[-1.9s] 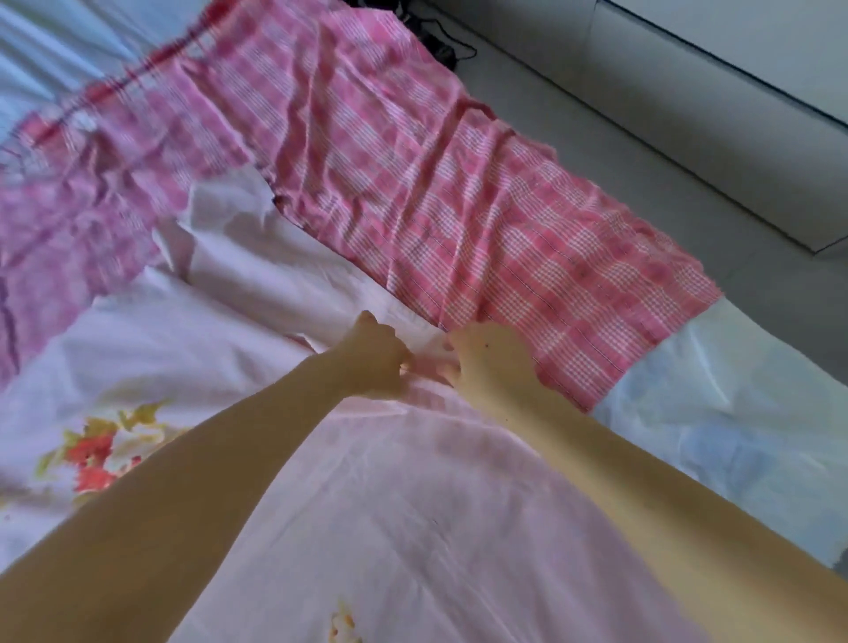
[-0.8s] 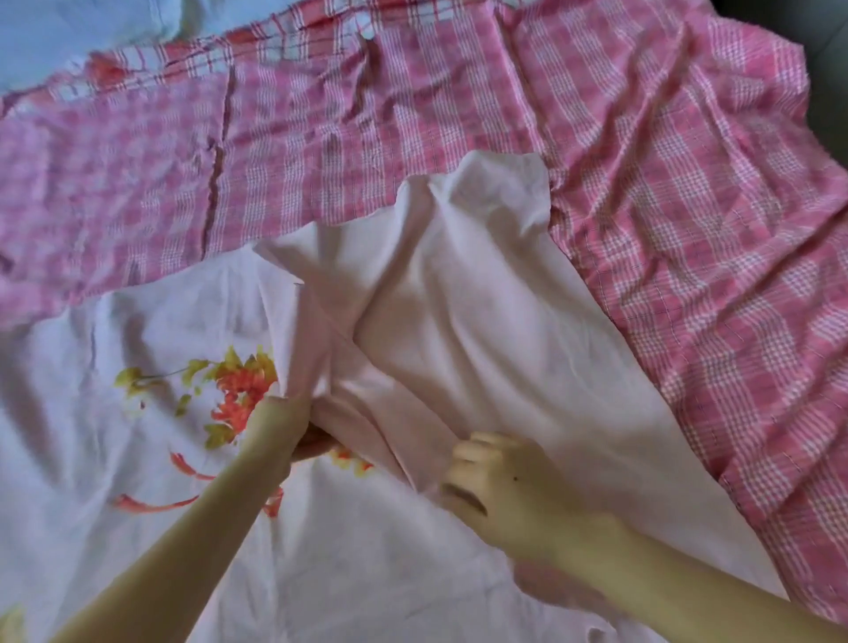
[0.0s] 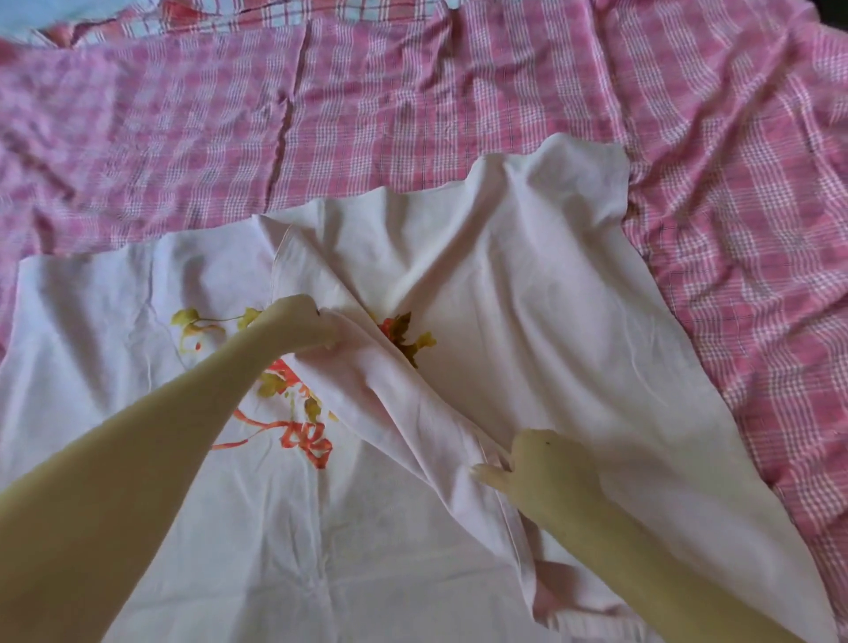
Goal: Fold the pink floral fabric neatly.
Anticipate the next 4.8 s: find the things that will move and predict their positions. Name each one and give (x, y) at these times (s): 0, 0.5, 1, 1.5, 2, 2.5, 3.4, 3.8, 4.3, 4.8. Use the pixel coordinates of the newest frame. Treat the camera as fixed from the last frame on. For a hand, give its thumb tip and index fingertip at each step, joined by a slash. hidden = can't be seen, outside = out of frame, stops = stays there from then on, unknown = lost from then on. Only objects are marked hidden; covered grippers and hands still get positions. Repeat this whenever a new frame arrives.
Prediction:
pink floral fabric: (378, 484) (377, 504) (383, 502) (471, 340) (524, 320) (527, 298) (616, 494) hidden outside outside
left hand: (335, 330)/(313, 327) (269, 431)/(293, 398) (383, 402)/(348, 411) outside (617, 155)/(608, 155) (629, 149)/(607, 144) outside unknown
right hand: (467, 452)/(521, 463) (522, 583)/(452, 548) (534, 540)/(474, 522) (712, 281)/(709, 279) (709, 307)/(744, 243) (706, 306)/(743, 241) outside outside outside outside

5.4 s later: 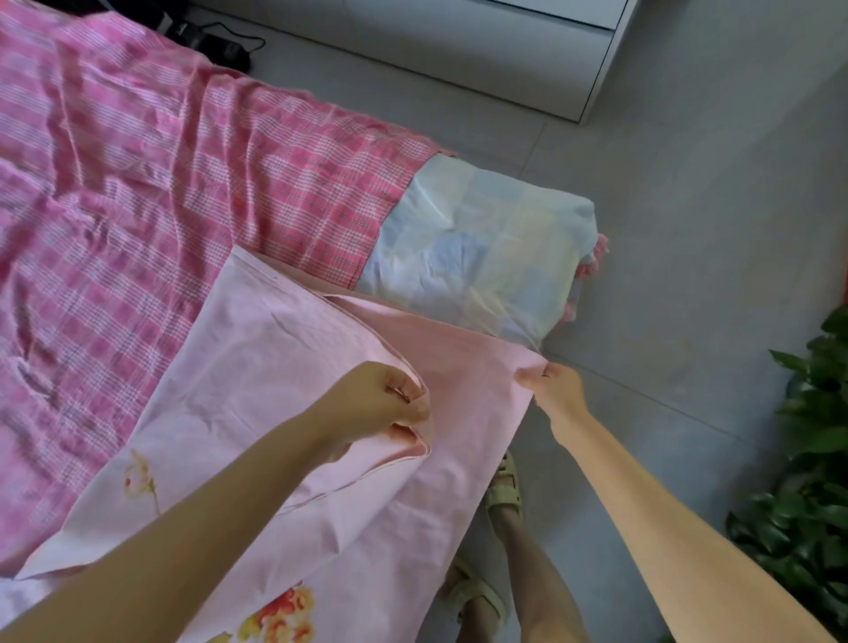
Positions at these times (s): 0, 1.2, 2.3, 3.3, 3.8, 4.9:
pink floral fabric: (305, 510) outside hidden hidden hidden hidden
left hand: (426, 415)/(423, 414) (84, 566)/(52, 639) unknown
right hand: (519, 381)/(542, 378) (27, 629)/(39, 528) unknown

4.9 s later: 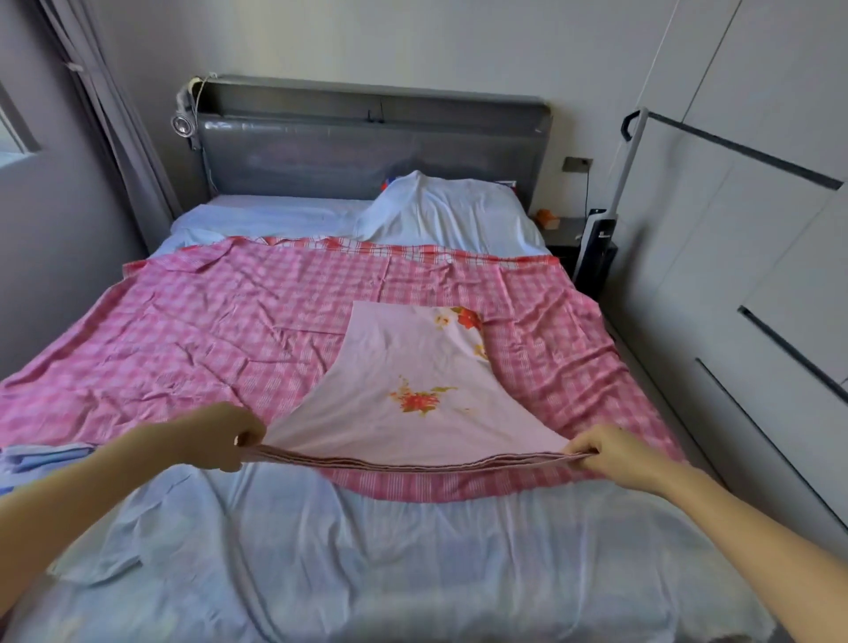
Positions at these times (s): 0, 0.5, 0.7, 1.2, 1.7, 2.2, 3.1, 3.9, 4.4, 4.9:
pink floral fabric: (417, 391) (434, 586) (419, 537) (409, 472) (415, 468) (417, 478) (416, 427) (418, 428) (417, 419) (392, 422)
left hand: (236, 451)/(241, 446) (157, 614)/(166, 586) (245, 504)/(237, 495) (313, 386)/(310, 397) (335, 385)/(334, 389) (315, 480)/(301, 484) (319, 433)/(329, 423) (392, 390)/(387, 381) (432, 422)/(434, 413) (397, 393)/(395, 394)
right hand: (568, 465)/(562, 474) (628, 575)/(626, 582) (567, 496)/(583, 509) (514, 401)/(514, 410) (497, 396)/(496, 402) (524, 501)/(536, 510) (525, 446)/(519, 439) (504, 412)/(512, 425) (464, 422)/(471, 387) (392, 445)/(391, 414)

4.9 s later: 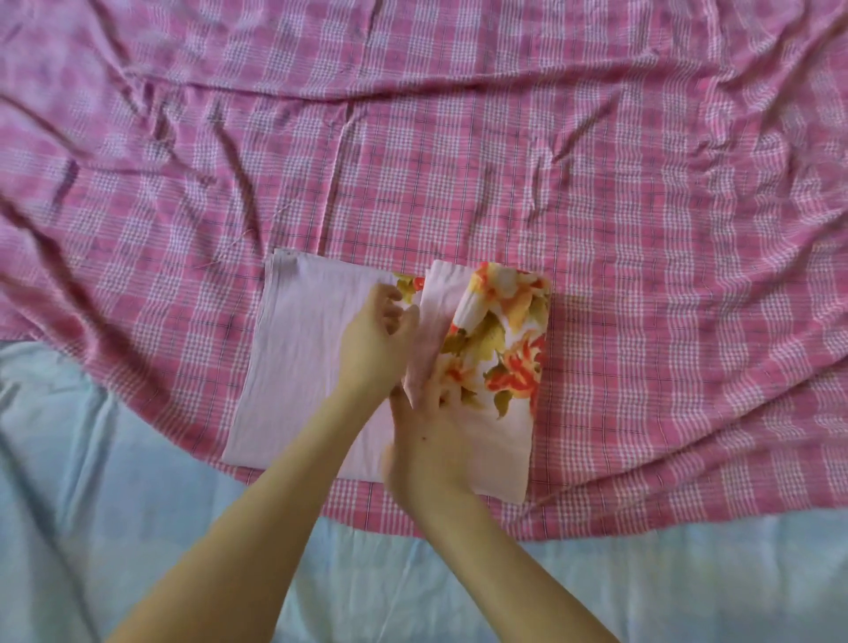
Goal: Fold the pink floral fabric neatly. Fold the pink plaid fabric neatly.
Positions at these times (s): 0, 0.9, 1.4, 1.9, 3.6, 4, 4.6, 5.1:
pink floral fabric: (398, 378) (392, 368) (254, 359) (257, 464) hidden outside outside outside
pink plaid fabric: (378, 159) (378, 159) (378, 159) (378, 159) (378, 159) (378, 159) outside outside
left hand: (413, 303)/(407, 300) (368, 308)/(357, 298) (239, 394)/(229, 421) (199, 466)/(172, 487) outside outside outside outside
right hand: (395, 433)/(396, 356) (459, 366)/(488, 339) (270, 360)/(293, 326) (285, 462)/(339, 451) outside outside outside outside

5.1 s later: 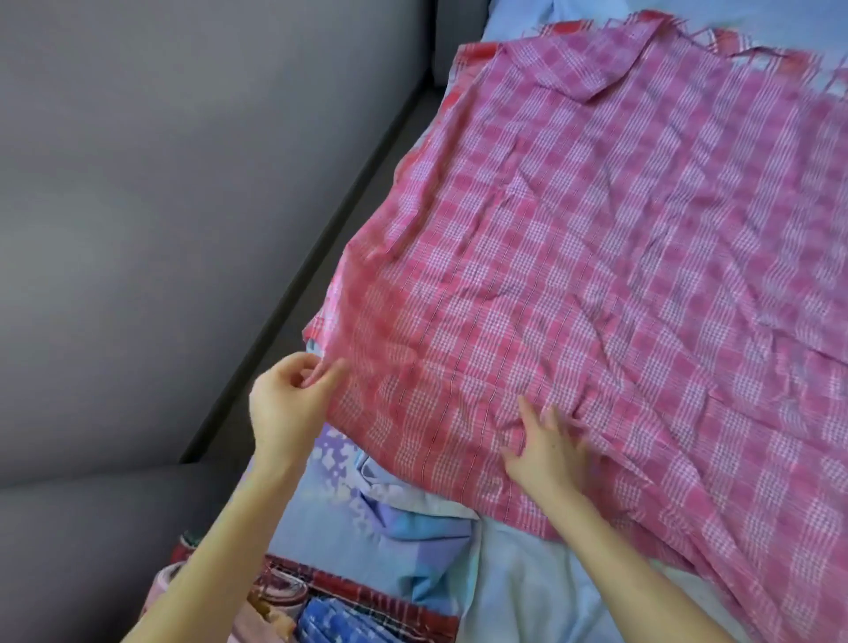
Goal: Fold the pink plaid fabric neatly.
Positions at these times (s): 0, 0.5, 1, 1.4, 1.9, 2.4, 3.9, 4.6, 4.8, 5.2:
pink plaid fabric: (636, 312) outside hidden hidden hidden hidden outside hidden hidden hidden
left hand: (346, 361)/(335, 382) (546, 369)/(568, 432) outside unknown
right hand: (494, 445)/(525, 390) (610, 467)/(640, 554) outside unknown

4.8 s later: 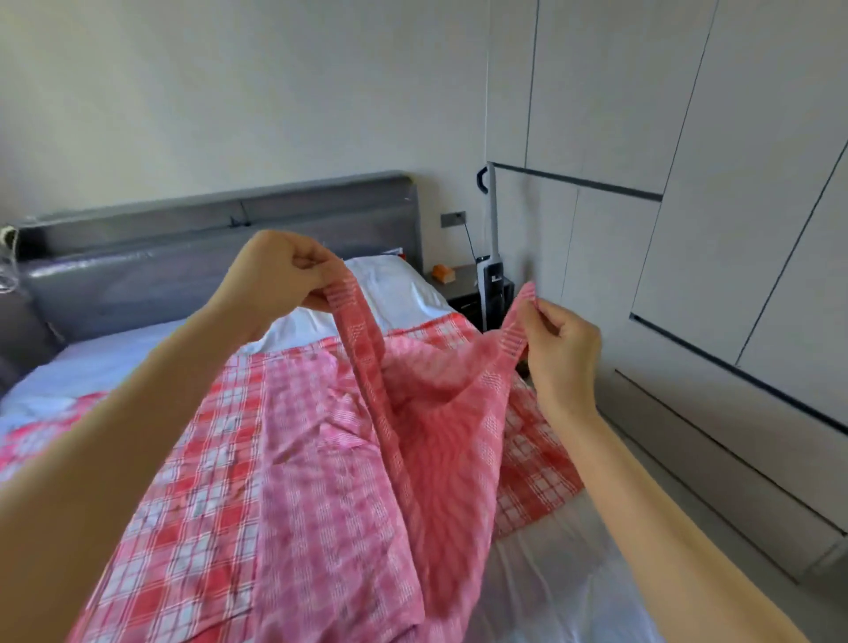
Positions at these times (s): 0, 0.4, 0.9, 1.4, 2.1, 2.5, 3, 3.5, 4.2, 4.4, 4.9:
pink plaid fabric: (384, 477) (243, 556) (236, 589) (248, 582) (289, 543) (297, 505) (294, 497) (306, 489) (269, 568) (265, 516) (351, 494)
left hand: (346, 271)/(350, 279) (317, 336)/(313, 358) (296, 381)/(298, 418) (326, 397)/(312, 415) (321, 370)/(327, 380) (337, 400)/(330, 387) (381, 405)/(374, 423) (341, 413)/(302, 380) (301, 485)/(264, 483) (285, 510)/(263, 529) (182, 570)/(191, 565)
right hand: (524, 293)/(518, 337) (337, 327)/(337, 369) (292, 423)/(292, 407) (310, 426)/(288, 380) (322, 261)/(311, 267) (328, 220)/(321, 227) (353, 189)/(344, 197) (526, 300)/(525, 305) (270, 390)/(311, 392) (243, 364)/(284, 363) (492, 319)/(501, 325)

